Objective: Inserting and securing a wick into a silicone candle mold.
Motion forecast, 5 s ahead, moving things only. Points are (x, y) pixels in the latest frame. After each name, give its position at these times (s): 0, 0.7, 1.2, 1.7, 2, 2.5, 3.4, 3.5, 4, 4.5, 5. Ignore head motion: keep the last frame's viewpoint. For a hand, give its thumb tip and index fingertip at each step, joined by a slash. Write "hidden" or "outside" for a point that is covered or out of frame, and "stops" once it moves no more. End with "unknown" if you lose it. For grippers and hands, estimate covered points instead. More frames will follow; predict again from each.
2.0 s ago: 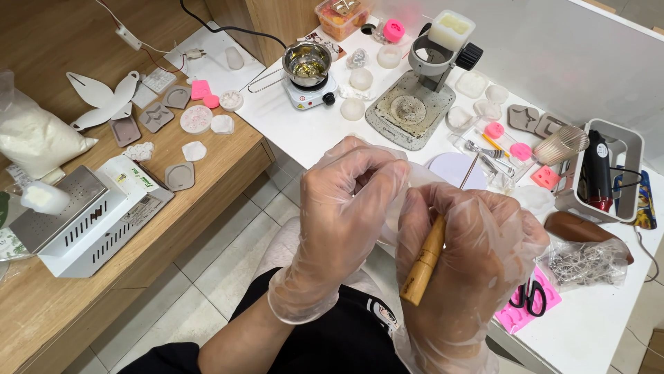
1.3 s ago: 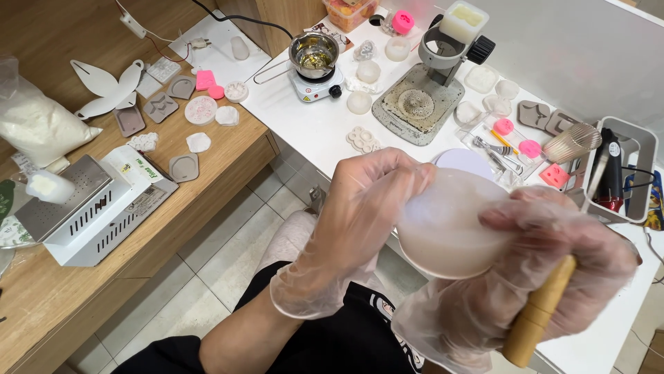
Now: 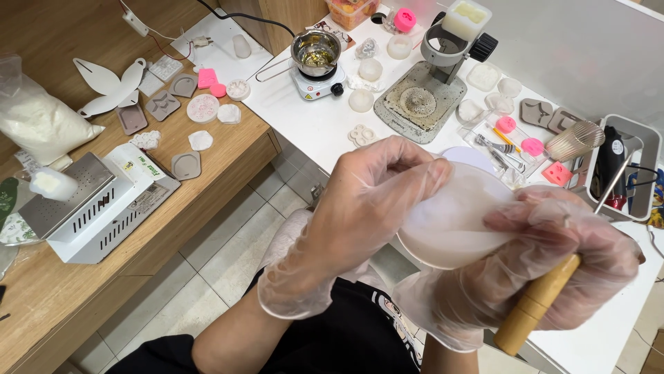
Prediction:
translucent round silicone candle mold: (454, 216) (409, 184) (397, 184) (419, 194) (414, 196) (419, 201) (416, 191) (424, 198) (431, 209) stops
awl with wooden handle: (550, 283) (559, 216) (448, 261) (491, 288) (465, 287) (458, 288) (405, 304) (407, 301) (409, 302) (407, 305) (414, 310)
left hand: (441, 173)/(444, 182) (401, 162)/(408, 159) (387, 141)/(396, 158) (409, 141)/(421, 161) (413, 145)/(420, 169) (419, 151)/(418, 181) (421, 220)/(435, 168) (426, 235)/(445, 177) (413, 243)/(443, 201) (434, 235)/(443, 192) (427, 240)/(442, 196)
right hand: (566, 238)/(540, 216) (519, 168)/(512, 167) (401, 203)/(419, 212) (434, 262)/(434, 271) (409, 248)/(418, 259) (412, 248)/(414, 256) (392, 233)/(397, 227) (392, 245)/(402, 238) (395, 244)/(406, 242) (393, 251)/(399, 244) (395, 254)/(409, 249)

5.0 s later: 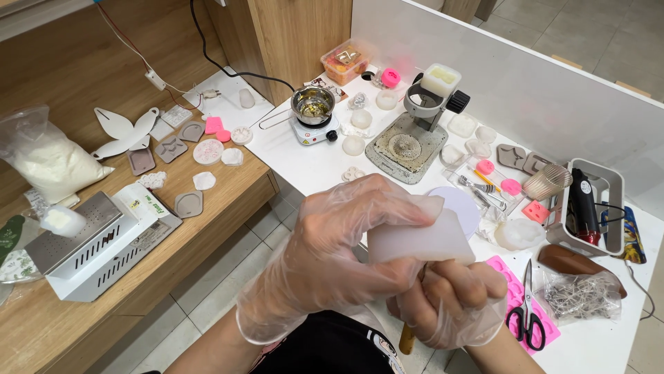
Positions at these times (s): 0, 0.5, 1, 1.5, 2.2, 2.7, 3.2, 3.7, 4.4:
translucent round silicone candle mold: (421, 235) (414, 237) (415, 234) (396, 217) (377, 220) (374, 216) (373, 233) (373, 237) (379, 246)
awl with wooden handle: (408, 335) (402, 325) (405, 335) (400, 291) (404, 259) (471, 243) (420, 250) (421, 251) (420, 260)
left hand: (415, 262)/(425, 225) (403, 263)/(412, 227) (407, 258)/(412, 229) (387, 209)/(392, 208) (367, 194)/(377, 204) (364, 190)/(372, 194) (366, 194)/(378, 202) (370, 202)/(379, 214) (381, 229)/(377, 231)
right hand: (389, 281)/(401, 276) (383, 276)/(390, 269) (382, 278)/(395, 272) (377, 241)/(387, 249) (372, 230)/(376, 247) (427, 204)/(431, 197) (391, 224)/(397, 220) (389, 223)/(395, 217) (386, 233)/(418, 220)

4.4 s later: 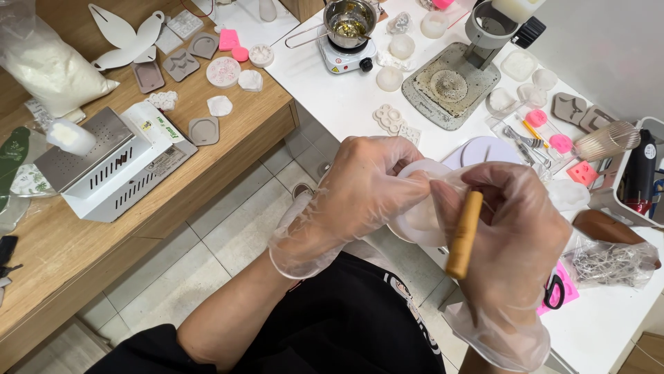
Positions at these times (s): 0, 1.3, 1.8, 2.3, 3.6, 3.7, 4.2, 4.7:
translucent round silicone candle mold: (423, 204) (419, 207) (430, 207) (441, 207) (440, 219) (437, 219) (427, 212) (424, 212)
awl with wooden handle: (467, 222) (461, 227) (468, 233) (602, 201) (586, 185) (584, 188) (532, 238) (476, 278)
white candle wick with metal tab: (433, 180) (429, 193) (443, 190) (479, 218) (480, 234) (477, 234) (448, 206) hidden
left hand: (430, 183)/(422, 186) (411, 201)/(423, 180) (426, 192)/(434, 182) (427, 189)/(438, 183) (429, 202)/(438, 196) (426, 204)/(438, 192) (423, 196)/(427, 190) (430, 195)/(426, 194)
right hand: (428, 188)/(472, 176) (430, 197)/(448, 186) (439, 205)/(458, 196) (515, 205)/(520, 177) (483, 190)/(500, 180) (482, 188)/(498, 181) (450, 187)/(468, 196) (428, 224)/(442, 206)

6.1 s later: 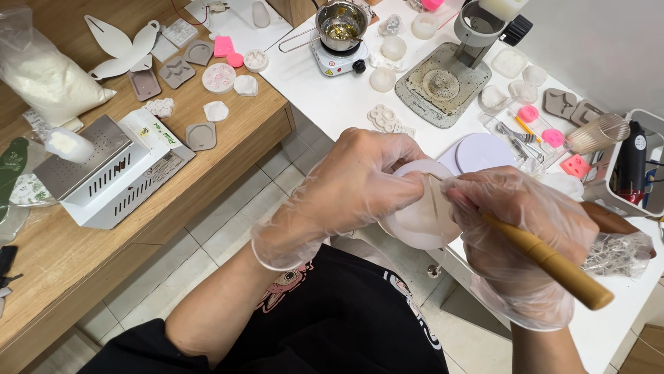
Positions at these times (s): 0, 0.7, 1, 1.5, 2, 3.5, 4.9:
translucent round silicone candle mold: (423, 205) (422, 208) (424, 209) (425, 208) (427, 209) (404, 182) (439, 181)
awl with wooden handle: (529, 247) (536, 263) (549, 251) (551, 249) (546, 250) (425, 250) hidden
left hand: (412, 187)/(431, 176) (415, 180)/(417, 192) (416, 182)/(422, 193) (418, 180)/(422, 186) (420, 182)/(428, 182) (405, 164)/(414, 159) (445, 204)/(423, 159)
right hand: (442, 191)/(459, 200) (443, 200)/(457, 207) (452, 196)/(466, 207) (454, 190)/(467, 201) (451, 197)/(465, 206) (414, 174)/(411, 169) (430, 229)/(451, 210)

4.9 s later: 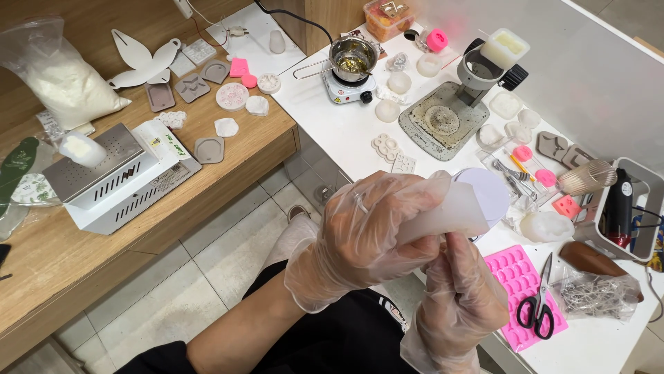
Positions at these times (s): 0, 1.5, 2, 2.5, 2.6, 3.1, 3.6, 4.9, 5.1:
translucent round silicone candle mold: (444, 211) (400, 188) (415, 205) (416, 209) stops
awl with wooden handle: hidden (579, 246) (514, 222) (495, 226) (494, 227) (510, 234) stops
white candle wick with metal tab: hidden (388, 211) (402, 223) (403, 225) (404, 225) (404, 228) (403, 225) (409, 233) (408, 232)
left hand: (451, 233)/(434, 190) (390, 170)/(396, 165) (403, 188)/(405, 190) (404, 192)/(410, 194) (404, 192)/(410, 194) (405, 193)/(409, 194) (405, 193)/(410, 190) (409, 193)/(417, 189) (408, 194)/(417, 189)
right hand: (432, 256)/(453, 238) (623, 371)/(550, 167) (470, 200)/(498, 207) (459, 204)/(484, 213) (456, 203)/(483, 212) (471, 210)/(500, 218) (469, 206)/(495, 216) (470, 207)/(502, 219) (465, 205)/(497, 217)

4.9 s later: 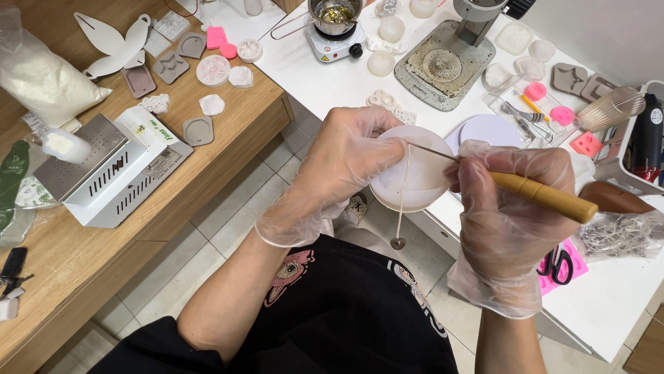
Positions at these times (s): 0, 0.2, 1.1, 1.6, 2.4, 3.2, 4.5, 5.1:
translucent round silicone candle mold: (411, 169) (411, 169) (405, 167) (407, 173) (427, 175) (416, 180) stops
awl with wooden handle: (514, 184) (511, 184) (474, 211) (458, 248) (548, 260) (522, 231) (468, 254) (492, 249)
left hand: (397, 152)/(408, 147) (397, 153)/(408, 146) (406, 148)/(407, 147) (411, 155)/(416, 143) (412, 180)/(418, 138) (405, 165)/(407, 157) (409, 162)/(412, 159) (407, 161)/(411, 152)
right hand: (467, 159)/(503, 169) (461, 158)/(497, 167) (442, 165)/(454, 182) (422, 185)/(432, 191) (503, 236)/(541, 216) (455, 186)/(471, 193) (429, 188)/(433, 203) (444, 188)/(447, 207)

